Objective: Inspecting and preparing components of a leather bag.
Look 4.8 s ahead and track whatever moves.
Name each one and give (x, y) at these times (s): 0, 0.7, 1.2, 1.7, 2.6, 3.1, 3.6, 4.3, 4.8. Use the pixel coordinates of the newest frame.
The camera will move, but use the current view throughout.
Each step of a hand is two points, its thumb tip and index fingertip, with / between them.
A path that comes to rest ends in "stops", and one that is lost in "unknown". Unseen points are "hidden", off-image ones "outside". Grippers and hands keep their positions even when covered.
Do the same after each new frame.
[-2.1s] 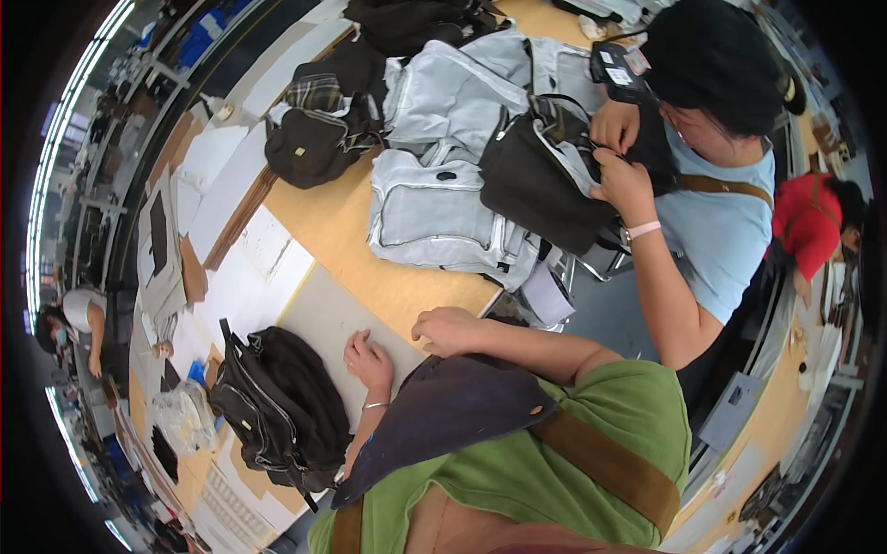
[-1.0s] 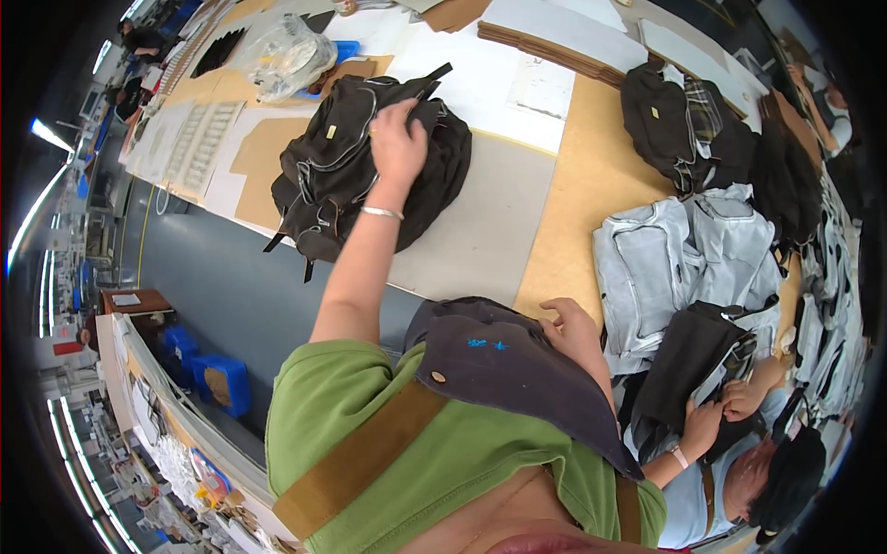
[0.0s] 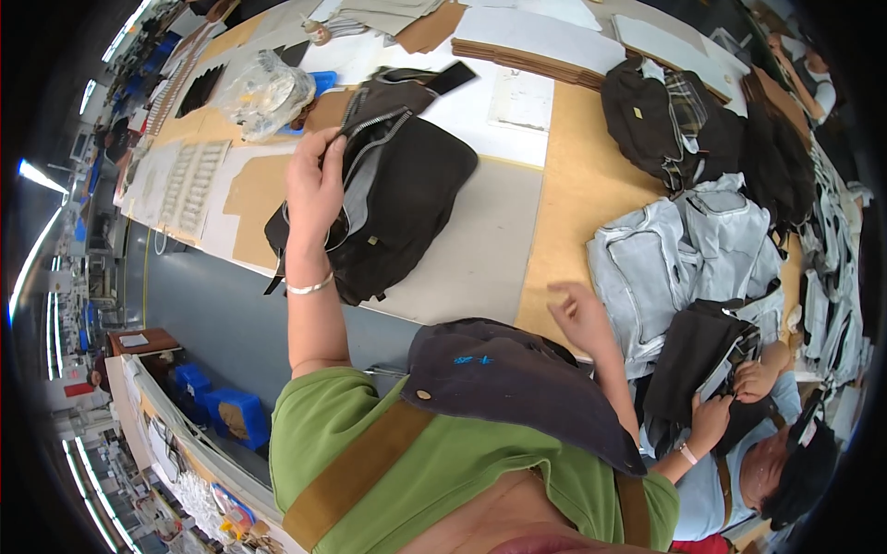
dark brown zippered bag with plaid lining: (388, 173) (533, 284) (519, 267) (518, 269) (527, 263) stops
left hand: (334, 140)/(334, 135) (567, 249)/(567, 243) (581, 309)/(586, 287) (602, 311)/(593, 305) (587, 318)/(600, 295) (603, 285)/(598, 303) (601, 275)/(601, 297) (613, 291)/(609, 298) (607, 284)/(607, 289)
right hand: (552, 310)/(555, 290) (671, 289)/(634, 272) (668, 298)/(632, 281) (655, 313)/(624, 296) (658, 300)/(617, 275) (652, 298)/(617, 281) (617, 312)/(622, 298) (622, 310)/(624, 300) (632, 311)/(623, 297)

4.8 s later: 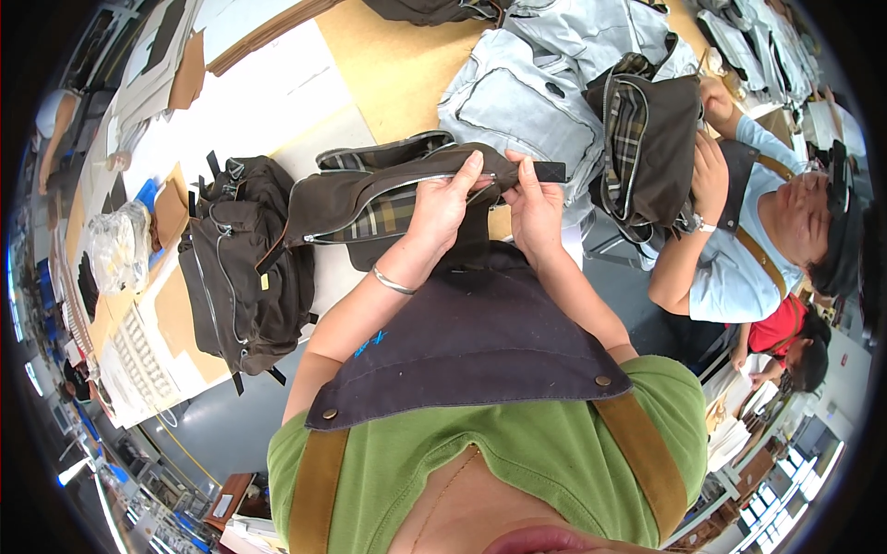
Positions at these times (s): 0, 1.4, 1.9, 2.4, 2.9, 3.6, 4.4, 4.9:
dark brown zippered bag with plaid lining: (391, 197) (391, 192) (397, 194) (396, 194) (399, 195) (393, 193) (408, 189) (402, 191)
left hand: (478, 156)/(484, 159) (472, 205)/(477, 188) (450, 208)/(464, 189) (456, 210)/(461, 184) (453, 167)/(465, 172) (447, 148)/(459, 168) (350, 169)/(392, 178) (344, 206)/(340, 202)
right hand: (528, 161)/(510, 154) (532, 154)/(512, 150) (533, 152)/(512, 146) (535, 149)/(515, 145) (534, 151)/(514, 146) (533, 150)/(516, 146) (541, 143)/(522, 139) (546, 133)/(527, 129)

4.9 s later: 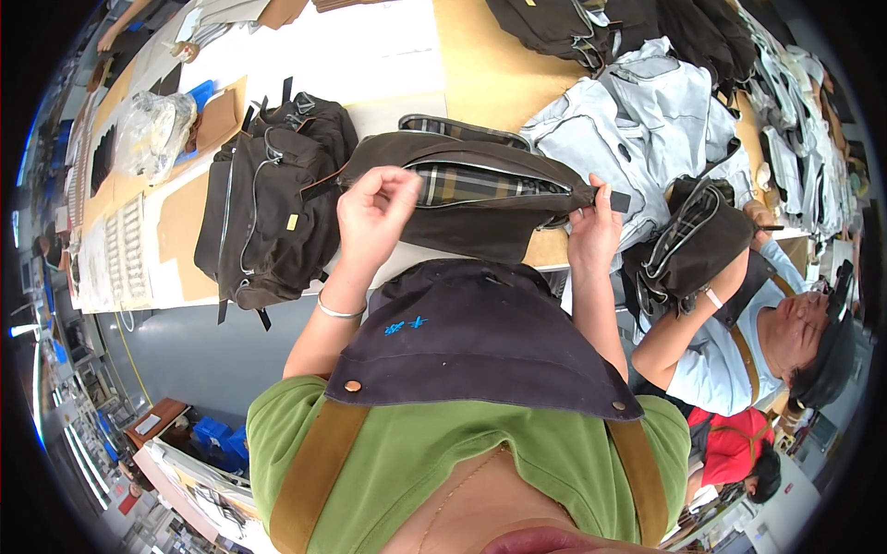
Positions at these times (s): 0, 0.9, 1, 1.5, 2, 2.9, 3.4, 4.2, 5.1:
dark brown zippered bag with plaid lining: (464, 190) (217, 124) (241, 166) (270, 186) stops
dark brown zippered bag with plaid and white lining: (552, 28) (552, 28) (552, 28) (552, 28) (552, 28) outside outside (515, 190) (509, 211)
left hand: (420, 179)/(415, 174) (150, 261)/(136, 219) (206, 273)/(197, 235) (329, 190)/(327, 153) (499, 105)/(499, 87) (540, 21)/(532, 19) outside (477, 225)/(478, 180) (388, 90)/(393, 81)
right hand: (609, 188)/(593, 178) (480, 102)/(456, 84) (454, 136)/(441, 128) (527, 221)/(519, 225) (534, 242)/(525, 256) (538, 248)/(527, 268) (542, 241)/(530, 255) (562, 188)/(552, 173) (505, 242)/(488, 226)

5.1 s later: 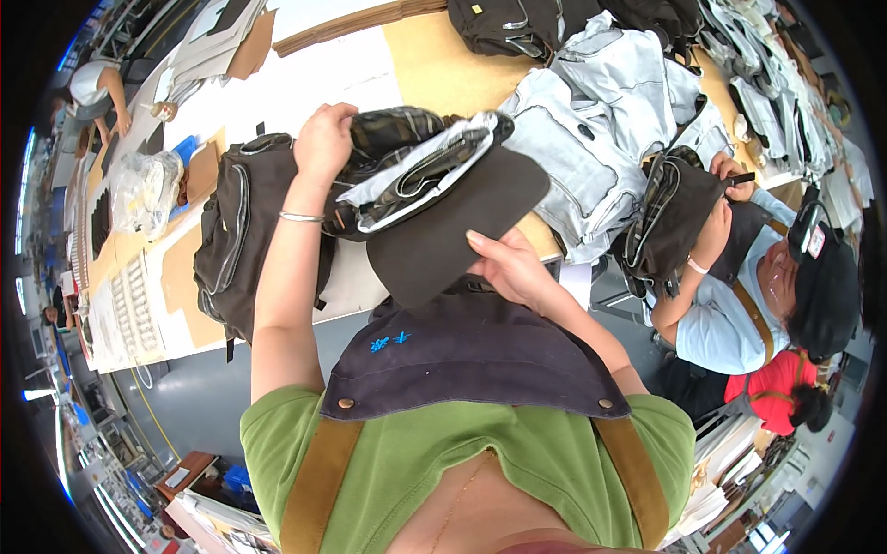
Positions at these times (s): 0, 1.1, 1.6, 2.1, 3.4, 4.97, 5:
dark brown zippered bag with plaid and white lining: (437, 194) (410, 218) (418, 225) (428, 216) (432, 191) (435, 172) (438, 169)
left hand: (349, 119)/(353, 110) (360, 173)/(374, 160) (464, 226)/(485, 207) (447, 231)/(458, 214) (442, 235)/(455, 232) (447, 206)/(450, 179) (445, 201)/(450, 175)
right hand: (476, 238)/(458, 226) (509, 195)/(506, 204) (525, 203)/(520, 218) (521, 203)/(527, 206) (476, 237)/(490, 215) (482, 244)/(482, 235) (478, 250)/(475, 241)

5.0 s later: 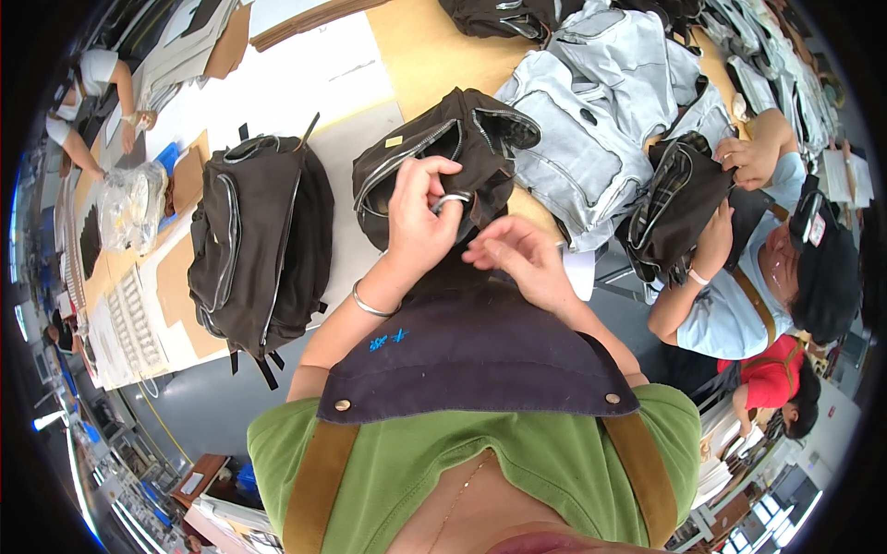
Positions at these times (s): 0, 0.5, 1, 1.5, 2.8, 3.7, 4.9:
dark brown zippered bag with plaid and white lining: (443, 169) (467, 135) (486, 119) (498, 151) (492, 144) (481, 153) (437, 164)
left hand: (448, 195)/(452, 169) (458, 204)/(467, 184) (448, 141)/(480, 125) (459, 167)/(494, 155) (491, 211)/(488, 193) (450, 177)/(450, 168) (487, 169)/(487, 152)
right hand: (486, 247)/(482, 237) (502, 180)/(498, 163) (505, 207)/(513, 156) (513, 238)/(501, 176) (574, 191)/(555, 193) (504, 212)/(521, 181) (530, 121)/(512, 130)

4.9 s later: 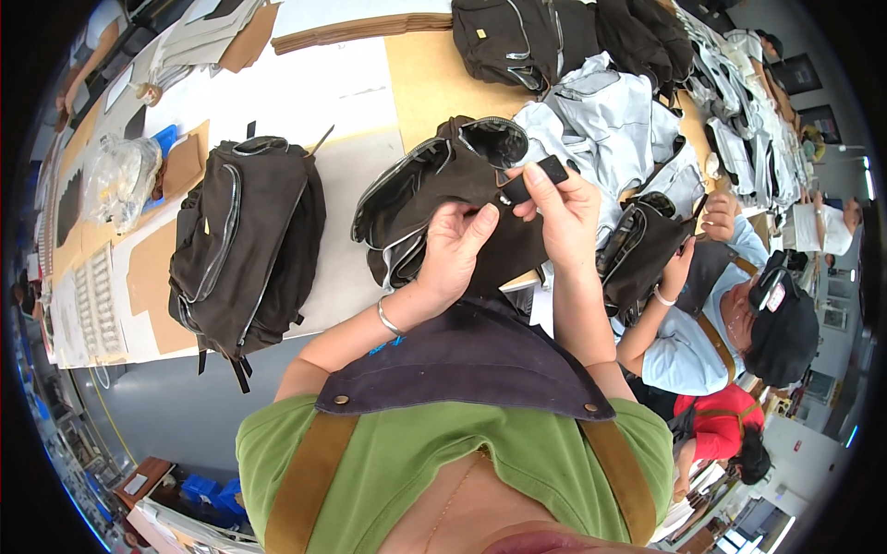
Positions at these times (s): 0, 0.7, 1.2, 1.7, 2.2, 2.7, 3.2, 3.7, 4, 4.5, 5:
dark brown zippered bag with plaid and white lining: (443, 194) (450, 192) (452, 190) (457, 191) (460, 193) (465, 193) (463, 196) stops
left hand: (487, 204)/(487, 190) (497, 199)/(511, 190) (484, 200)/(502, 199) (482, 218)/(506, 209) (478, 222)/(506, 227) (475, 212)/(488, 211) (495, 249)/(500, 234) (484, 228)/(502, 214) (473, 218)/(498, 209) (473, 205)/(489, 200) (473, 220)/(484, 217)
right hand: (533, 166)/(515, 172) (541, 150)/(521, 162) (530, 158)/(510, 170) (527, 167)/(505, 180) (530, 170)/(506, 182) (547, 167)/(519, 175) (545, 164)/(518, 174) (541, 172)/(514, 182) (527, 164)/(499, 178) (513, 191)/(505, 210) (512, 200)/(504, 217)

